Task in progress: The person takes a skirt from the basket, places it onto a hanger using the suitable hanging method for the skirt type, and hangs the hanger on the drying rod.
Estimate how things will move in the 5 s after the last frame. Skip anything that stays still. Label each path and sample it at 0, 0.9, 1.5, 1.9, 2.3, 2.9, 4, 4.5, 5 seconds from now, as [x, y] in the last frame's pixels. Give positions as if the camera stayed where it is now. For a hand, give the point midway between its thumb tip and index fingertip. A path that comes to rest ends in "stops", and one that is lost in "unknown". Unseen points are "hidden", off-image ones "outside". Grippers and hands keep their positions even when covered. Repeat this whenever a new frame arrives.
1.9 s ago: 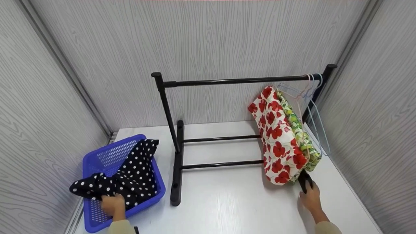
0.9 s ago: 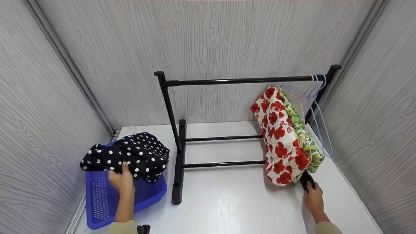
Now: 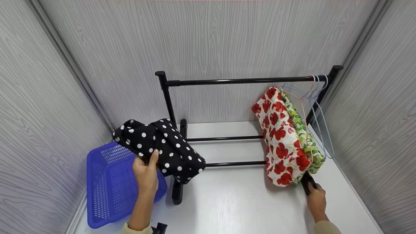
black polka-dot skirt: [161, 147] [198, 159] [208, 162] [213, 164] [216, 160] [219, 165] [231, 165] [235, 169] [240, 168]
left hand: [153, 146] [187, 151] [198, 154] [207, 157] [213, 157] [196, 157] [228, 159] [203, 172] [196, 166]
right hand: [307, 182] [305, 184] [253, 178] [227, 170] [229, 168] [244, 158] [239, 153] unknown

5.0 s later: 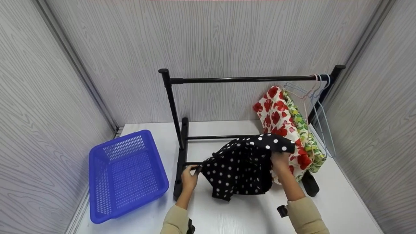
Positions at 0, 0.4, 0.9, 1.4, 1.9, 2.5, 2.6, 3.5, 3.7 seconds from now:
black polka-dot skirt: [242, 166] [241, 162] [241, 158] [237, 160] [233, 175] [238, 179] [237, 179] [239, 159] [240, 158]
left hand: [197, 164] [181, 145] [180, 137] [184, 139] [225, 150] [221, 143] [219, 141] unknown
right hand: [268, 139] [278, 133] [287, 135] [278, 145] [227, 147] [239, 137] [240, 133] [274, 115] [278, 117]

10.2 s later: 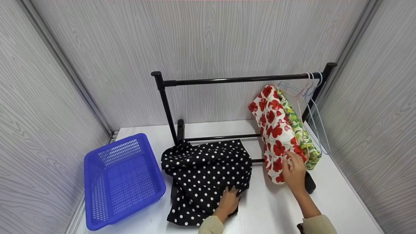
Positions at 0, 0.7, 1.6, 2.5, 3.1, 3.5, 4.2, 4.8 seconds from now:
light blue wire hanger: [315, 109] [315, 109] [316, 107] [326, 104] [330, 113] [334, 125] [334, 134] [283, 137]
left hand: [236, 188] [236, 189] [235, 190] [235, 191] [236, 190] [235, 190] [235, 185] [227, 173]
right hand: [282, 151] [326, 130] [318, 127] [327, 132] [328, 151] [334, 166] [337, 179] [296, 171]

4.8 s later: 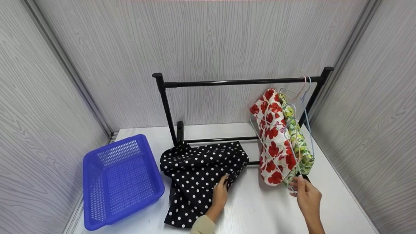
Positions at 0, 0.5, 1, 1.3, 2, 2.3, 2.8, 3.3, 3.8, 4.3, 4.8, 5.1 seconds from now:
black polka-dot skirt: [200, 178] [197, 176] [196, 176] [196, 177] [200, 176] [201, 177] [202, 177] [203, 177] [204, 179] [206, 180] [215, 179] [220, 178]
light blue wire hanger: [281, 140] [267, 151] [259, 153] [250, 153] [232, 157] [232, 158] [230, 160] [222, 164] [216, 166] [207, 169] [201, 171] [200, 171]
left hand: [225, 175] [215, 171] [209, 171] [209, 170] [221, 168] [226, 172] [234, 179] [229, 172] [219, 170] [209, 169] [203, 172] [202, 172]
right hand: [293, 173] [276, 179] [265, 179] [255, 179] [233, 186] [231, 187] [231, 190] [243, 181] [249, 177] [243, 164] [254, 160] [262, 167]

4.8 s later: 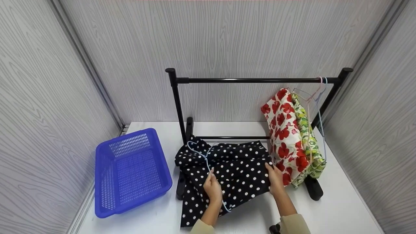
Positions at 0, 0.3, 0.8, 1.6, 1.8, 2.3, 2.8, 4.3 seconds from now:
light blue wire hanger: [209, 168] [208, 168] [221, 168] [231, 168] [233, 167] [240, 165] [245, 154] [239, 137]
left hand: [211, 169] [210, 168] [223, 170] [216, 175] [215, 181] [215, 186] [224, 179] [192, 127]
right hand: [263, 159] [271, 167] [268, 185] [227, 192] [229, 190] [235, 191] [243, 181] [272, 165]

